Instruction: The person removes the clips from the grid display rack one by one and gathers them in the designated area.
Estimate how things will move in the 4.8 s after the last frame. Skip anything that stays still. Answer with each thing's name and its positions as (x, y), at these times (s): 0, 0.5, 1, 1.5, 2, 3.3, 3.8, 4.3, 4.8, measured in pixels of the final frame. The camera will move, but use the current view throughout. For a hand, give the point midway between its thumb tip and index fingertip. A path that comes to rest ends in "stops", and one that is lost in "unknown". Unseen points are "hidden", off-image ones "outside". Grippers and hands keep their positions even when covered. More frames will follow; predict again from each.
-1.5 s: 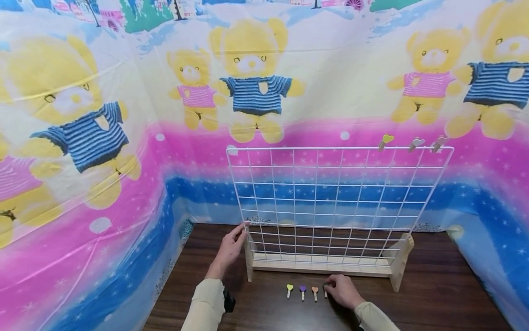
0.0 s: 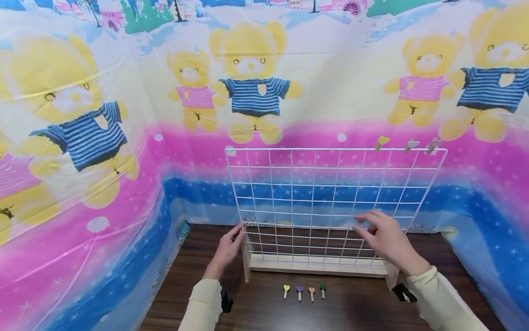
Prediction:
yellow heart clip: (382, 142) (382, 142) (382, 142) (381, 141) (380, 142) (356, 230) (346, 262) (338, 286) (336, 296)
right hand: (345, 220) (369, 169) (372, 138) (365, 139) (368, 140) (345, 226) (334, 258) (326, 279) (325, 287)

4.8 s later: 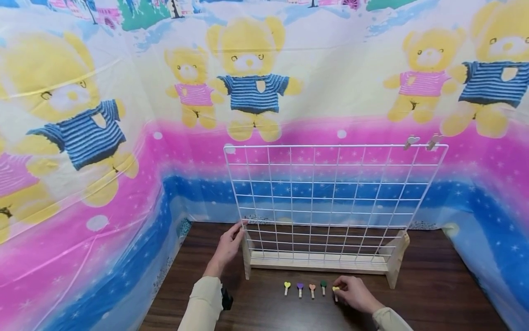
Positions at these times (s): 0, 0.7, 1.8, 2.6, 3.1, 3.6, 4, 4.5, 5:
right hand: (325, 283) (326, 282) (329, 277) (346, 239) (362, 213) (383, 178) (397, 155) (398, 140) (393, 138)

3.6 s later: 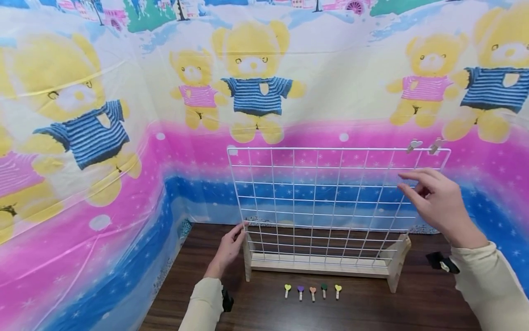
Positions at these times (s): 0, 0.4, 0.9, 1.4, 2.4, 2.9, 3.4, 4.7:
white heart clip: (415, 145) (415, 145) (415, 145) (412, 146) (414, 141) (401, 168) (389, 201) (355, 282)
right hand: (386, 181) (400, 158) (401, 144) (396, 141) (399, 139) (389, 166) (375, 198) (342, 272)

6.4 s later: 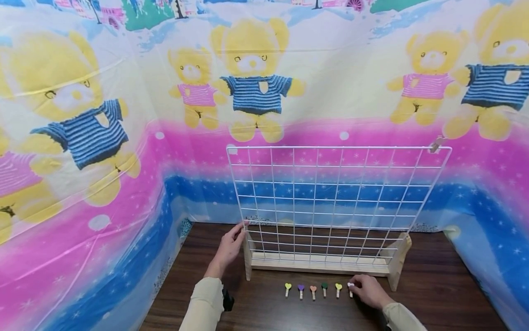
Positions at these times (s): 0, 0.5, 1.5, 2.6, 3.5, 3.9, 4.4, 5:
right hand: (340, 281) (339, 279) (353, 251) (400, 187) (428, 142) (421, 139) stops

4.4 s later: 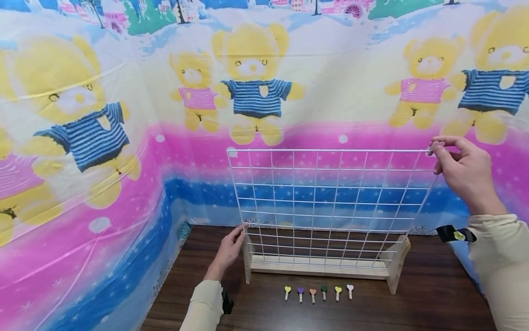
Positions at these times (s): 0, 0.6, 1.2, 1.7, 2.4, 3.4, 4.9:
pink heart clip: (432, 148) (433, 148) (433, 148) (442, 140) (411, 195) (375, 261) (362, 292)
right hand: (416, 145) (418, 145) (419, 145) (429, 137) (398, 194) (361, 252) (350, 282)

